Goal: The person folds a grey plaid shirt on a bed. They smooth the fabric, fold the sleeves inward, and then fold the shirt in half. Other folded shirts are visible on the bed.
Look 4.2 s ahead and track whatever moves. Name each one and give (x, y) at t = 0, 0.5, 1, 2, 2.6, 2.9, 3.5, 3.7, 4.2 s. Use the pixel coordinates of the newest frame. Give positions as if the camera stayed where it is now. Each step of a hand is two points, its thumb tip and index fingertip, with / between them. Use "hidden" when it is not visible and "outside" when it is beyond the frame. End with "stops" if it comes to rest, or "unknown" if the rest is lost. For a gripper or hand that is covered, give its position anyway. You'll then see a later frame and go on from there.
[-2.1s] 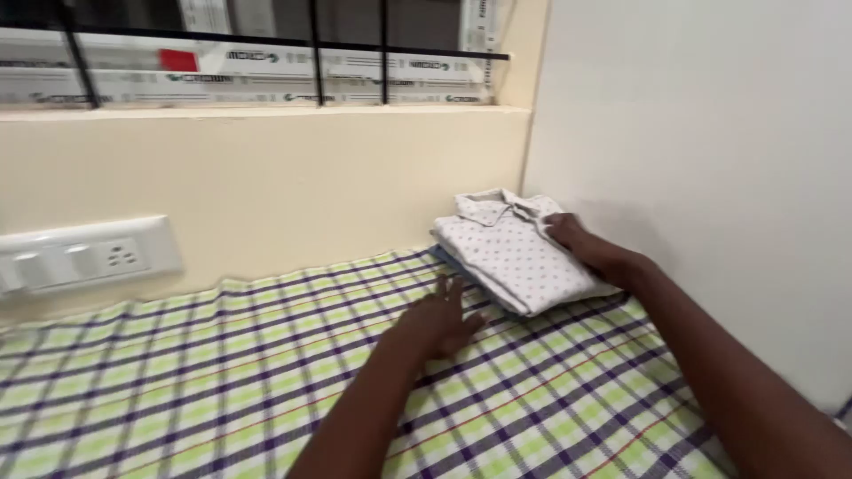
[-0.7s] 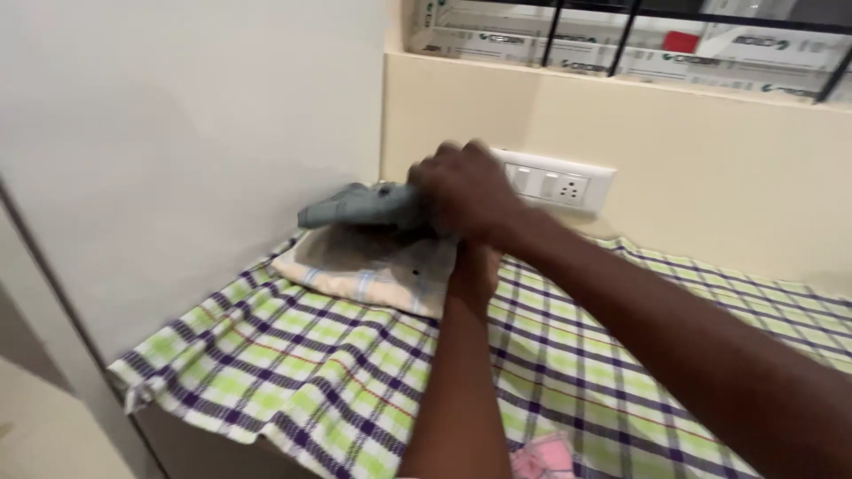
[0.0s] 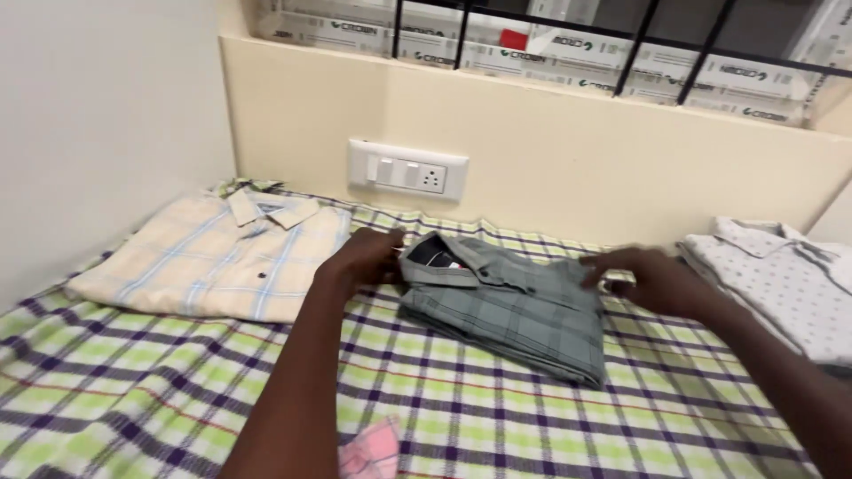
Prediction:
grey plaid shirt: (509, 303) (503, 295) (700, 145) (529, 266) (581, 327) (566, 314) (580, 316) (578, 319) (576, 322)
left hand: (397, 224)/(402, 248) (509, 208)/(483, 185) unknown
right hand: (604, 279)/(583, 272) (516, 336)/(544, 263) (718, 258)/(723, 240) (819, 315)/(807, 314) (430, 297)/(429, 287) (377, 290)/(382, 285) (392, 286)/(398, 280) (393, 284)/(401, 285) (398, 278)/(401, 282)

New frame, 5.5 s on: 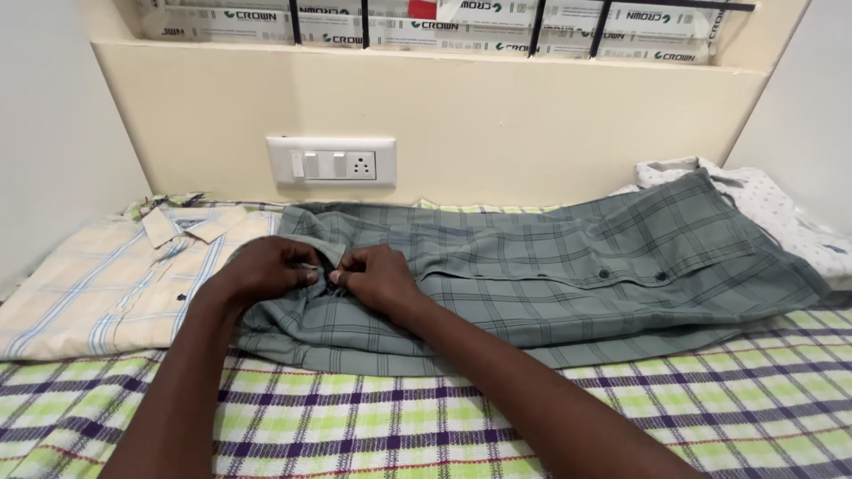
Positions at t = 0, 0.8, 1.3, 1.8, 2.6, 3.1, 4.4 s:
left hand: (313, 279)/(316, 269) (353, 272)/(342, 264) (352, 258)/(357, 273) (359, 261)/(357, 267) (352, 259)/(355, 258) (353, 275)/(358, 264) (362, 266)/(359, 265)
right hand: (335, 277)/(342, 274) (358, 210)/(353, 200) (360, 265)/(367, 252) (371, 258)/(379, 252) (364, 265)/(369, 253) (368, 264)/(378, 258) (373, 265)/(371, 257)

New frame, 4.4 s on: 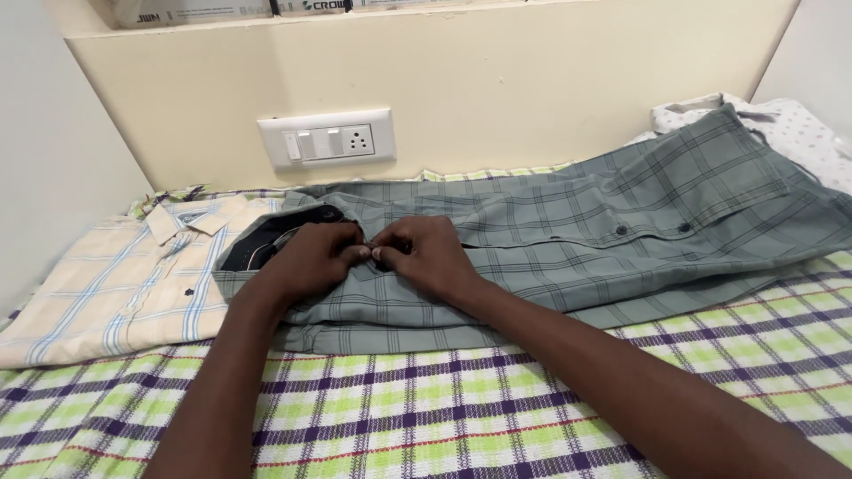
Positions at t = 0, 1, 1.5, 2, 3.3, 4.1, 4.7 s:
grey plaid shirt: (530, 250) (532, 248) (536, 249) (532, 250) (520, 269) (514, 272) (512, 268)
left hand: (366, 253)/(363, 252) (409, 235)/(416, 245) (417, 232)/(410, 240) (422, 237)/(416, 239) (494, 242)/(480, 240) (485, 233)/(477, 237) (489, 238)/(487, 234)
right hand: (376, 251)/(373, 243) (425, 246)/(424, 232) (432, 233)/(435, 228) (433, 235)/(441, 232) (495, 220)/(492, 206) (499, 228)/(505, 221) (501, 231)/(501, 231)

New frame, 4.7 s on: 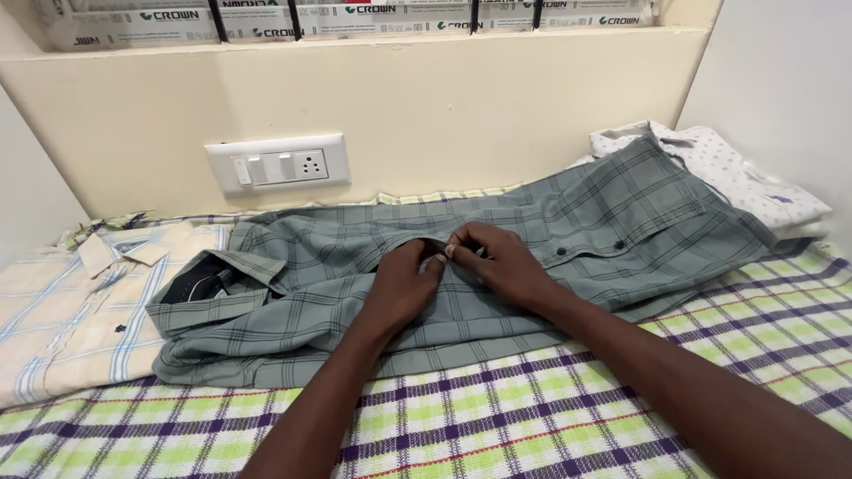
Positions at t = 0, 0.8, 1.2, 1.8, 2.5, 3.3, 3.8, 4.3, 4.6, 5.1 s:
grey plaid shirt: (463, 286) (475, 299) (438, 286) (435, 284) (434, 283) (457, 283) (468, 287) (461, 284) stops
left hand: (440, 257)/(439, 253) (495, 265)/(467, 266) (505, 258)/(499, 246) (503, 236)/(493, 245) (502, 248)/(502, 240) (570, 252)/(557, 225) (570, 239)/(555, 246) (564, 242)/(558, 245) (561, 242)/(557, 240) (567, 237)/(559, 242)
right hand: (451, 250)/(452, 250) (513, 239)/(510, 228) (525, 253)/(518, 242) (516, 236)/(517, 229) (517, 229)/(517, 226) (587, 238)/(581, 219) (581, 240)/(586, 232) (580, 240)/(582, 235) (576, 236)/(572, 233) (578, 239)/(573, 232)

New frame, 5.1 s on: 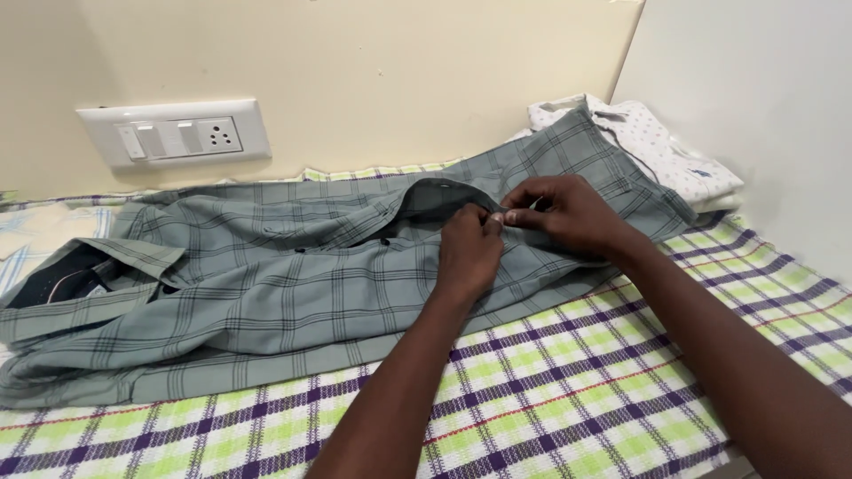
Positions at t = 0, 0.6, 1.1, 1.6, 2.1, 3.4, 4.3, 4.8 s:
grey plaid shirt: (386, 266) (389, 269) (392, 267) (393, 263) (392, 261) (390, 265) (380, 267) (352, 267)
left hand: (497, 215)/(491, 220) (541, 247)/(523, 237) (542, 210)/(527, 209) (548, 200)/(535, 220) (542, 205)/(536, 211) (538, 208)/(537, 210) (561, 202)/(550, 179) (243, 204)/(241, 185)
right hand: (507, 217)/(503, 210) (582, 208)/(570, 196) (559, 213)/(552, 202) (559, 203)/(560, 194) (555, 195)/(556, 192) (553, 196)/(550, 195) (581, 169)/(581, 157) (579, 206)/(567, 189)

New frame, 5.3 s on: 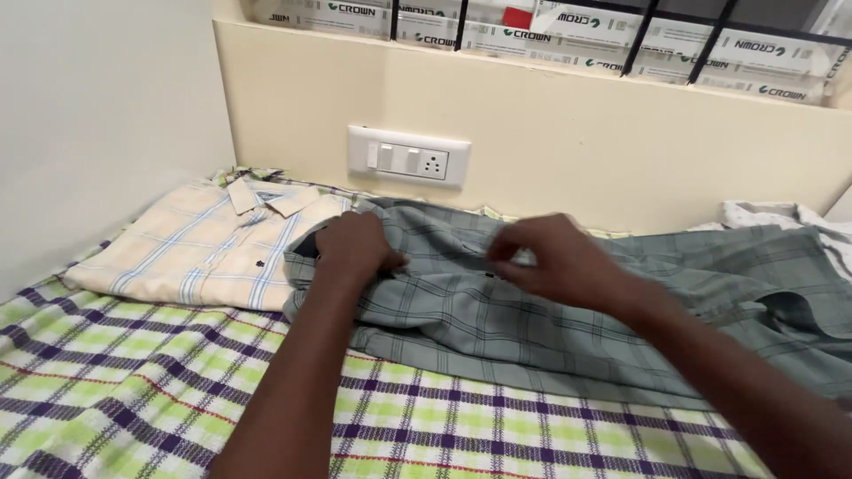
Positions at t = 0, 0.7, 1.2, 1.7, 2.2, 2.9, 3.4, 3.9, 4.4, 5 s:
grey plaid shirt: (559, 313) (575, 307) (581, 311) (579, 304) stops
left hand: (405, 257)/(370, 240) (356, 276)/(390, 257) (381, 255)/(384, 246) (383, 261)/(389, 253) (376, 269)/(381, 257) (373, 262)/(378, 257) (371, 262)/(378, 255) (365, 265)/(375, 257) (370, 272)/(375, 261) (376, 275)/(384, 249)
right hand: (505, 263)/(498, 256) (386, 288)/(387, 279) (388, 285)/(391, 279) (383, 282)/(387, 274) (384, 286)/(390, 280) (389, 283)/(382, 279) (383, 281)/(384, 265) (383, 280)/(389, 272) (381, 271)/(396, 256) (389, 272)/(386, 257)

